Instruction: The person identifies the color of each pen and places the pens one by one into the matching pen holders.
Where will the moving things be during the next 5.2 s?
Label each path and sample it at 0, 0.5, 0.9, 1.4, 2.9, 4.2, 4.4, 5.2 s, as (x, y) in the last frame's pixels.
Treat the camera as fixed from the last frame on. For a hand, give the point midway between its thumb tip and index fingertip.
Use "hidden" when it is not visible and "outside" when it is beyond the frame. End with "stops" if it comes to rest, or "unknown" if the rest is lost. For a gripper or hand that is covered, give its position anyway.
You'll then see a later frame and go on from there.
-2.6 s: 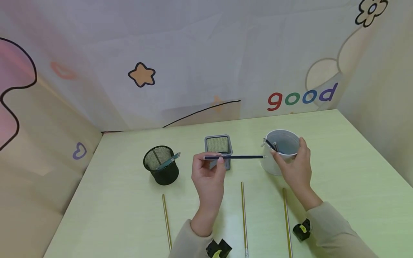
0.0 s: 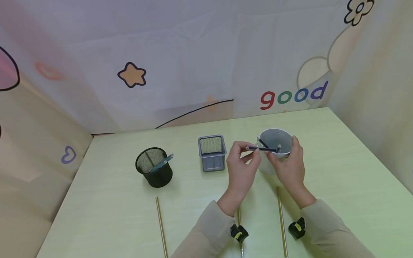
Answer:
left hand: (254, 147) (259, 147) (262, 148) (264, 147) (265, 150) (236, 145) (229, 143) (214, 138)
right hand: (277, 143) (277, 144) (278, 143) (278, 143) (278, 143) (277, 141) (277, 142) (283, 150)

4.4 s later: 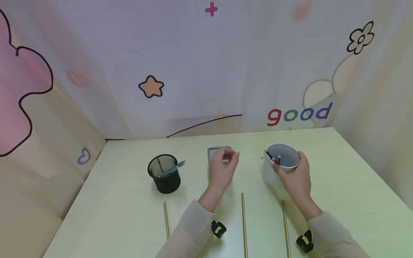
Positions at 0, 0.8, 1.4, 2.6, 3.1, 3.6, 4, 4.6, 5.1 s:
gold pencil: (286, 231) (286, 231) (286, 231) (286, 231) (282, 231) (282, 231) (276, 230) (269, 228) (269, 225)
left hand: (237, 152) (223, 147) (223, 148) (219, 154) stops
right hand: (282, 155) (288, 162) (286, 183) (280, 211) (279, 214) (279, 214) (273, 215) (266, 212) (266, 210)

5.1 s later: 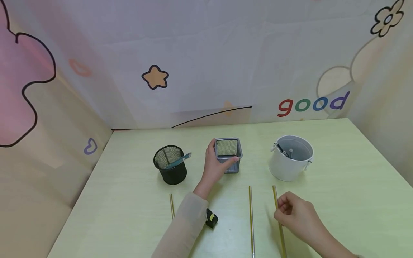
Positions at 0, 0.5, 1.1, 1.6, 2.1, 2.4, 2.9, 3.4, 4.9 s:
gold pencil: (280, 223) (278, 216) (272, 201) (271, 185) (270, 179) (269, 175) (265, 166) (261, 161) (249, 157)
right hand: (276, 205) (276, 197) (275, 188) (274, 179) (273, 175) (272, 172) (268, 166) (263, 160) (253, 157)

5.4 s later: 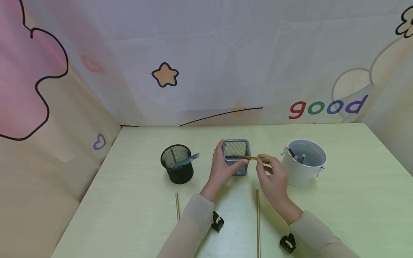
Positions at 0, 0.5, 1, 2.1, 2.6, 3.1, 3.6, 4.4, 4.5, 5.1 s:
gold pencil: (258, 224) (258, 224) (258, 224) (258, 224) (258, 224) (259, 226) (264, 226) (272, 223) (273, 223) (272, 219)
right hand: (257, 157) (252, 156) (254, 158) (257, 186) (257, 196) (259, 203) (261, 203) (260, 198) (261, 196) (262, 191)

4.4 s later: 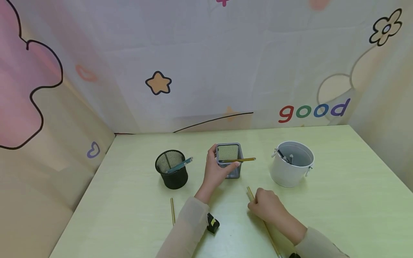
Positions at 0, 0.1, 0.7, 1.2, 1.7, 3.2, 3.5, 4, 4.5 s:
gold pencil: (265, 223) (265, 223) (264, 218) (261, 208) (258, 200) (258, 169) (259, 165) (260, 162) (254, 162)
right hand: (253, 199) (254, 197) (255, 192) (255, 186) (257, 183) (259, 165) (261, 161) (262, 160) (257, 160)

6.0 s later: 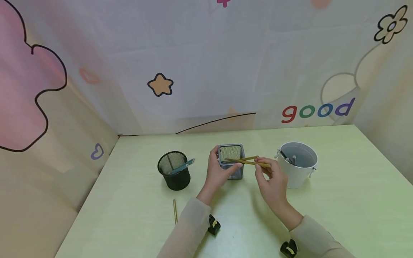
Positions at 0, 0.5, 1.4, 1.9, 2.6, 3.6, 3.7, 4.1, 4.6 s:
gold pencil: (248, 162) (246, 161) (243, 161) stops
left hand: (229, 152) (229, 152) (229, 152) (229, 152) (229, 152) (217, 172) (214, 175) (199, 186) (186, 196)
right hand: (256, 161) (253, 160) (248, 159) (247, 161) (248, 159) (240, 157) (240, 156) (239, 156) (236, 154)

